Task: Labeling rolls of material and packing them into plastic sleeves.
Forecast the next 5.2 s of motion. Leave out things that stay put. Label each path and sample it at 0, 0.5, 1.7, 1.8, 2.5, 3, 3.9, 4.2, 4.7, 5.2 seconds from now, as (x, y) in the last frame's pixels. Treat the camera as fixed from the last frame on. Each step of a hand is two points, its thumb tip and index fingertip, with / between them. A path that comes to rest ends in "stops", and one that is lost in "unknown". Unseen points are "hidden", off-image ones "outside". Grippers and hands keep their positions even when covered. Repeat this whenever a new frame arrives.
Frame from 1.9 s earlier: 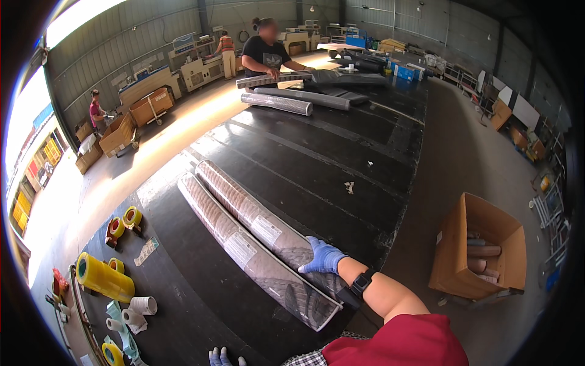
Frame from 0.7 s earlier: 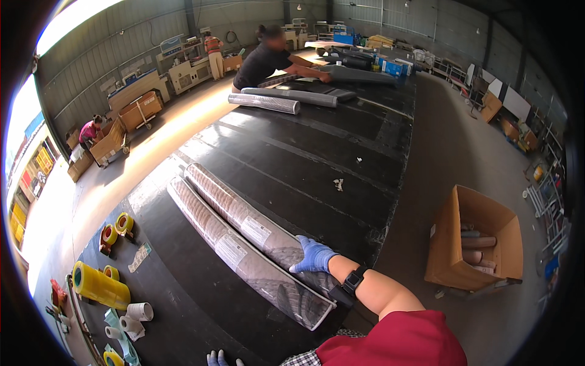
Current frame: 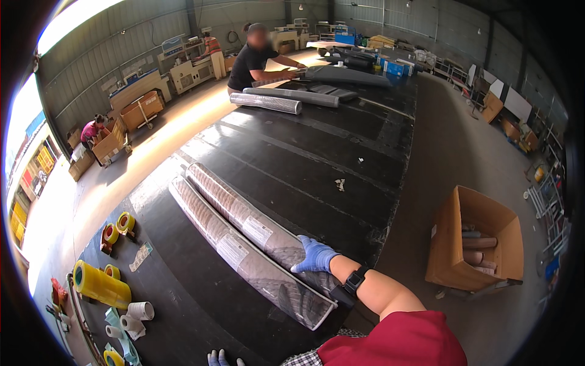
left hand: (240, 360)/(221, 351) (240, 360)/(221, 350) (240, 360)/(221, 351) (240, 360)/(221, 351) (240, 360)/(221, 351) (239, 360)/(221, 350) (236, 363)/(217, 353) outside outside outside
right hand: (294, 270)/(303, 236) (294, 270)/(303, 235) (294, 270)/(302, 235) (293, 270)/(303, 235) (293, 270)/(303, 235) (293, 269)/(302, 235) (306, 251)/(309, 216) (272, 288)/(260, 268) outside outside

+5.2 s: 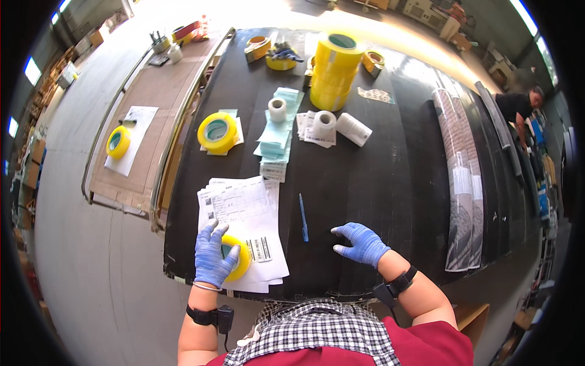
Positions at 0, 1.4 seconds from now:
left hand: (234, 248)/(224, 228) (375, 266)/(378, 249)
right hand: (336, 248)/(335, 230) (467, 234)/(477, 223)

